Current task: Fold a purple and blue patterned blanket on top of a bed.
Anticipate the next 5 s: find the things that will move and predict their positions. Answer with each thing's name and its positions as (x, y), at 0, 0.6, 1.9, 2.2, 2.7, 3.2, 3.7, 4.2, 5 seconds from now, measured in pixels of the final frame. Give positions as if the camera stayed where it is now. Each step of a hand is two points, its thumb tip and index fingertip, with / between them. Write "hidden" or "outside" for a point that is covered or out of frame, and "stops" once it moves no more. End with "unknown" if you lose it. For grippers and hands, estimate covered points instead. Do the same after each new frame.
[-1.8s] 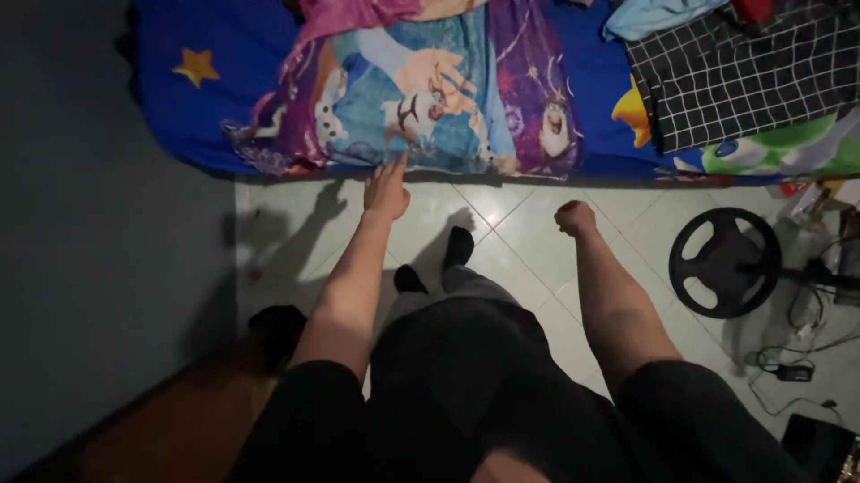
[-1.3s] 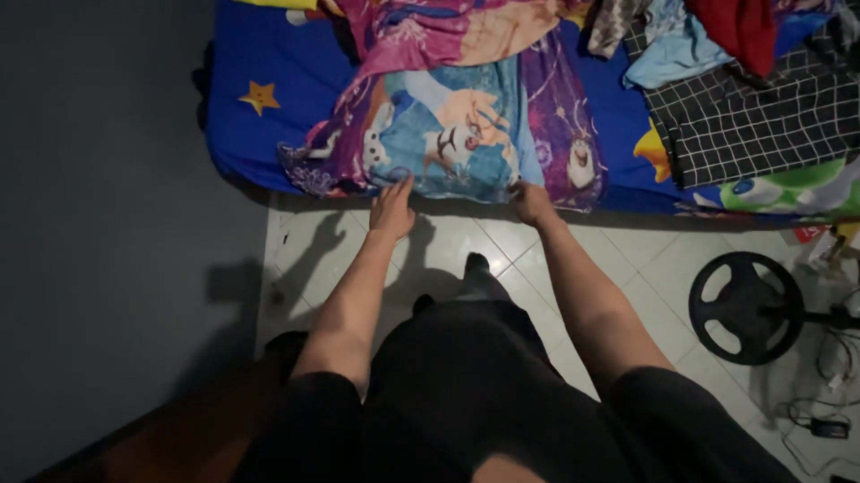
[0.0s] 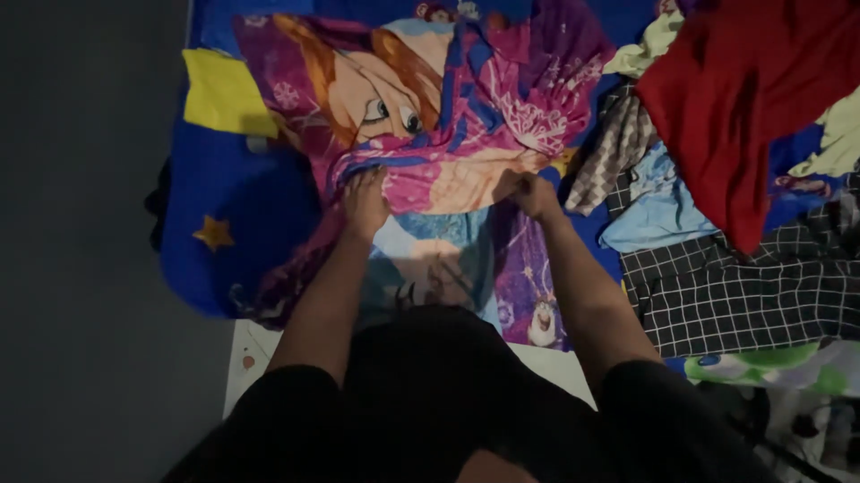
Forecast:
pink and purple Frozen blanket: (430, 154) (430, 156) (424, 189) (425, 228) (418, 257) (434, 335) (436, 392) (422, 396) (422, 396)
left hand: (386, 200)/(385, 169) (395, 194)/(387, 169) (379, 241)/(386, 223) (384, 298)/(389, 284) (395, 371)/(400, 356) (389, 440)/(401, 428) outside outside (371, 458)/(366, 435)
right hand: (513, 186)/(511, 178) (519, 102)/(532, 87) (527, 215)/(526, 205) (522, 311)/(519, 301) (532, 376)/(531, 361) (536, 435)/(534, 420) outside outside (494, 433)/(495, 418)

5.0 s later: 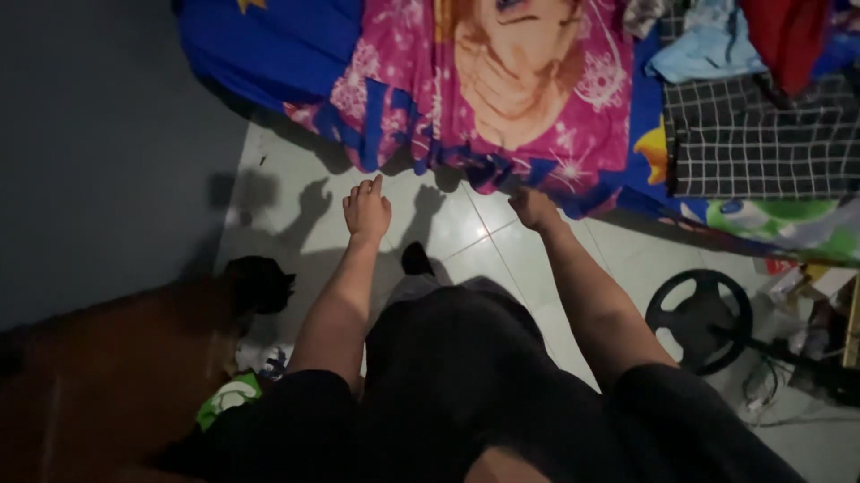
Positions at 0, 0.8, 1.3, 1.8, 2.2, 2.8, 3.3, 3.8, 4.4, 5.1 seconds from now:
pink and purple Frozen blanket: (477, 87) (498, 7) (484, 17) (462, 2) (471, 7) outside outside outside outside outside
left hand: (383, 200)/(380, 179) (353, 109)/(353, 94) (377, 135)/(370, 120) (344, 125)/(335, 116) (340, 131)/(337, 112) (329, 125)/(334, 117) (325, 69)/(330, 65) outside outside outside
right hand: (509, 199)/(510, 192) (424, 92)/(424, 85) (383, 120)/(400, 92) (401, 111)/(401, 91) (437, 109)/(444, 87) (422, 102)/(437, 79) (425, 112)/(427, 102) (545, 37)/(549, 26) outside outside

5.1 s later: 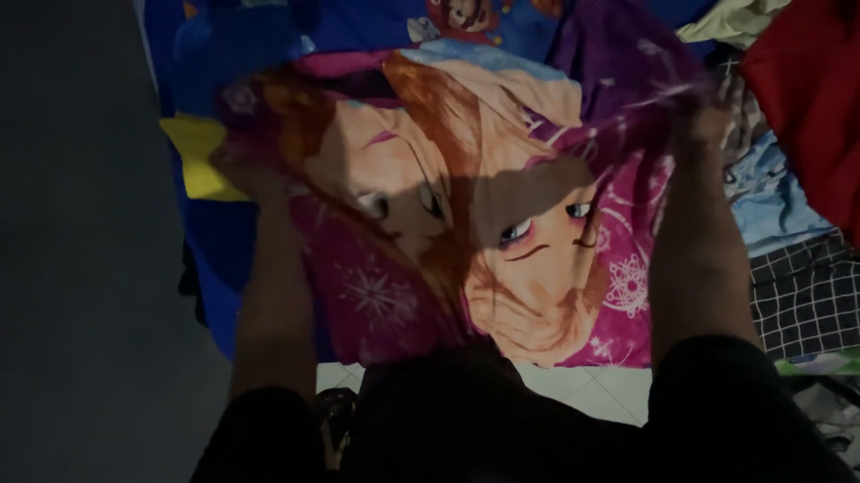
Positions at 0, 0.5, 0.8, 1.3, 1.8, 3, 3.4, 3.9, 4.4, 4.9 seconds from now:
pink and purple Frozen blanket: (470, 195) (480, 197) (482, 207) (489, 222) (473, 220) (472, 267) (468, 271) (444, 243) (419, 290) (425, 257)
left hand: (230, 146)/(229, 132) (201, 139)/(201, 139) (195, 122)/(192, 118) (104, 150)/(104, 134) (170, 127)/(144, 128) (111, 154)/(133, 152) (140, 179)/(130, 172) (225, 238)/(223, 243) (157, 277)/(169, 279) (279, 393)/(271, 393)
right hand: (701, 83)/(737, 68) (768, 111)/(783, 102) (728, 130)/(732, 125) (831, 52)/(824, 50) (731, 96)/(729, 100) (795, 127)/(797, 104) (808, 150)/(811, 151) (654, 203)/(674, 200) (700, 182)/(695, 159) (575, 272)/(576, 259)

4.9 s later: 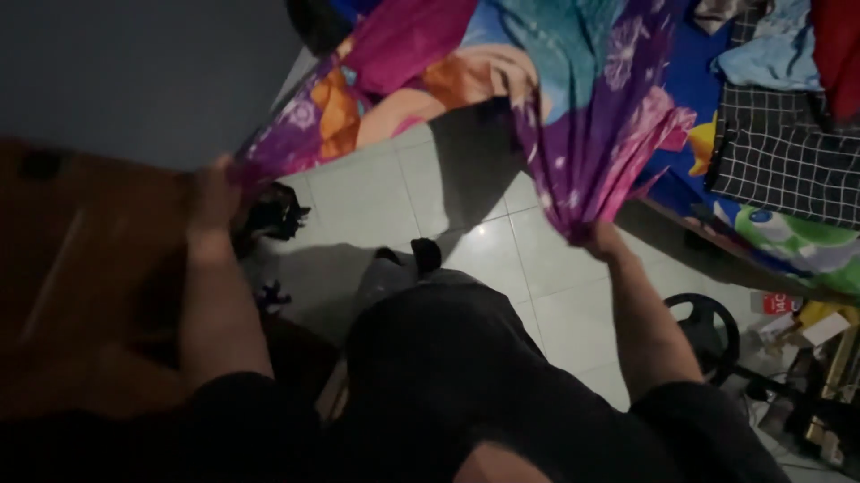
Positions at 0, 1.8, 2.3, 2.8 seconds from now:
pink and purple Frozen blanket: (504, 74) hidden (415, 174) (419, 187)

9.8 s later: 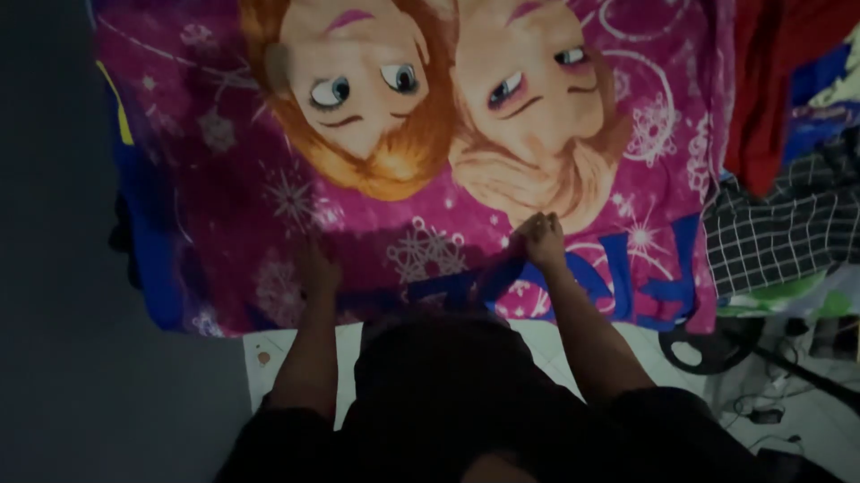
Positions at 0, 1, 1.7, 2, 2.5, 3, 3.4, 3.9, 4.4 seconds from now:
pink and purple Frozen blanket: (423, 161) (409, 175) (460, 180) (461, 182) (442, 182) (422, 172) (435, 169) (455, 159) (457, 167)
left hand: (333, 264)/(312, 233) (326, 276)/(294, 248) (298, 259)/(266, 245) (299, 259)/(266, 260) (282, 267)/(256, 267) (279, 270)/(280, 255) (256, 279)/(244, 265) (279, 264)/(261, 264) (251, 275)/(231, 270)
right hand: (524, 234)/(532, 219) (518, 244)/(543, 221) (489, 259)/(496, 239) (460, 266)/(470, 244) (414, 262)/(421, 246) (367, 243)/(361, 230) (355, 260)/(337, 240) (382, 285)/(372, 267) (429, 262)/(438, 228)

